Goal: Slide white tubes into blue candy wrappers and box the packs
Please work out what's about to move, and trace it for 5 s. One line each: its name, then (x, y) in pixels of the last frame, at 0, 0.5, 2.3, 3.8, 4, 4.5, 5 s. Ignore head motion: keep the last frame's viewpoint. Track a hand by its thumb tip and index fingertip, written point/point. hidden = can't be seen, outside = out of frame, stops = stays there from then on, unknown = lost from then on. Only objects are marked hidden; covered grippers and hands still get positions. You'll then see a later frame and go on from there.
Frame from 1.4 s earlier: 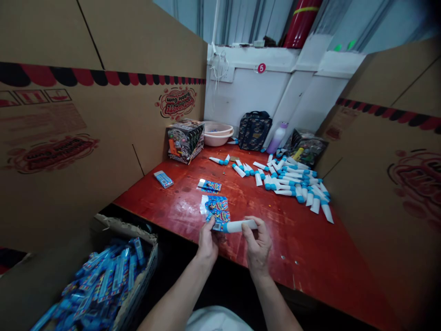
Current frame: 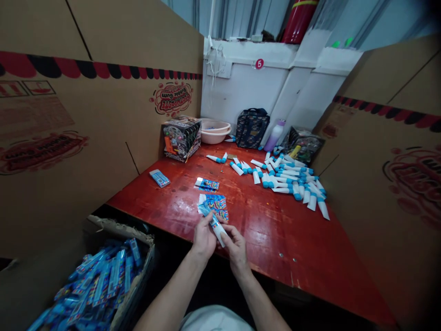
white tube with blue cap: (218, 230) (211, 223) hidden hidden hidden hidden hidden
left hand: (211, 210)/(214, 211) (215, 219)/(217, 220) unknown
right hand: (222, 233)/(220, 228) (219, 235)/(221, 243) (268, 201)/(266, 202) (220, 170)/(217, 171) (216, 179)/(210, 178) (223, 172)/(221, 173) (214, 173)/(208, 171)

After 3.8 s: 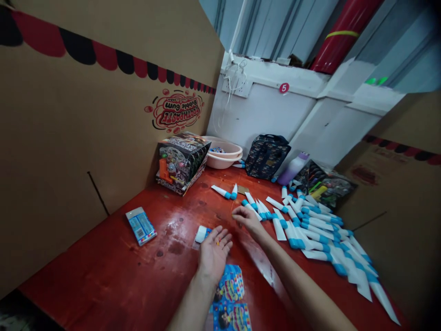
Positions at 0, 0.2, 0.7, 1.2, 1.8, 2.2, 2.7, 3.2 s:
small colorful candies: (218, 243) (219, 243) (220, 242) (219, 227) (210, 225) (206, 223) (204, 221) (217, 226)
left hand: (217, 231)/(221, 227) (219, 231)/(223, 228) (219, 227)/(222, 224) (220, 221)/(222, 217) (209, 216)/(210, 212) (204, 215)/(206, 211) (202, 213)/(204, 208) (214, 216)/(217, 213)
right hand: (234, 218)/(230, 217) (231, 238)/(223, 237) (235, 217)/(232, 218) (228, 226)/(220, 225) (228, 177)/(224, 176) (224, 178)/(222, 176) (224, 175)/(224, 176) (225, 220)/(219, 216)

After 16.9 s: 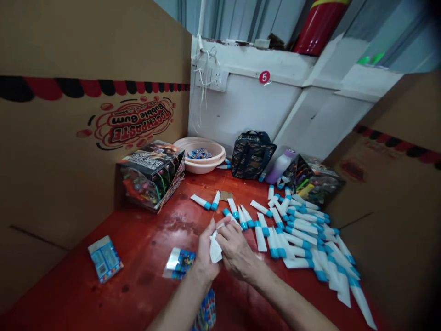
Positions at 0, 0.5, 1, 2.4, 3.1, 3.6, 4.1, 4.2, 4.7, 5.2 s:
white tube with blue cap: (232, 219) (232, 219) (232, 219) (232, 219) (232, 219) (232, 219) (232, 219) (232, 219) (228, 214) (227, 298)
blue candy wrapper: hidden outside outside outside outside hidden outside outside (176, 302) outside
white tissue: (217, 245) outside outside outside stops
left hand: (215, 219)/(228, 217) outside outside outside outside outside outside outside (179, 283)/(180, 289) (165, 327)/(173, 329)
right hand: (219, 245)/(214, 246) outside outside outside outside outside outside outside (228, 223)/(225, 218) outside/(223, 299)

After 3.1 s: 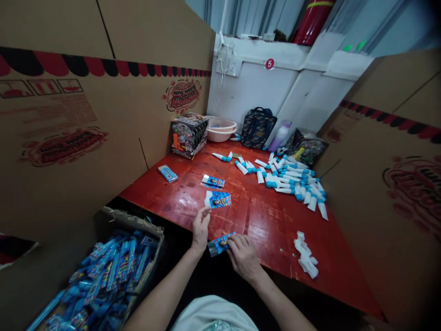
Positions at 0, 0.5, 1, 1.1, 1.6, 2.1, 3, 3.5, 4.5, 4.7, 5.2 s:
white tube with blue cap: (241, 167) (241, 167) (241, 167) (241, 167) (238, 164) (238, 189) (239, 221) (235, 225) (217, 219) (204, 224) (137, 236)
blue candy wrapper: (220, 245) (235, 236) (235, 200) (234, 191) (215, 174) (211, 184) (227, 211) (221, 211) (220, 222) (206, 226) (138, 237)
left hand: (209, 214)/(210, 208) (236, 232)/(234, 233) (236, 198)/(235, 206) (235, 191)/(235, 200) (214, 174)/(213, 180) (210, 182)/(212, 190) (224, 206)/(228, 211) (226, 212)/(234, 214) (222, 217)/(221, 219) (206, 220)/(207, 221) (146, 233)/(143, 229)
right hand: (229, 249)/(224, 242) (234, 236)/(233, 234) (239, 203)/(238, 213) (237, 196)/(236, 205) (238, 164)/(236, 163) (238, 185)/(237, 179) (249, 231)/(239, 217) (243, 235)/(238, 229) (224, 234)/(223, 239) (216, 232)/(217, 243) (222, 211)/(218, 206)

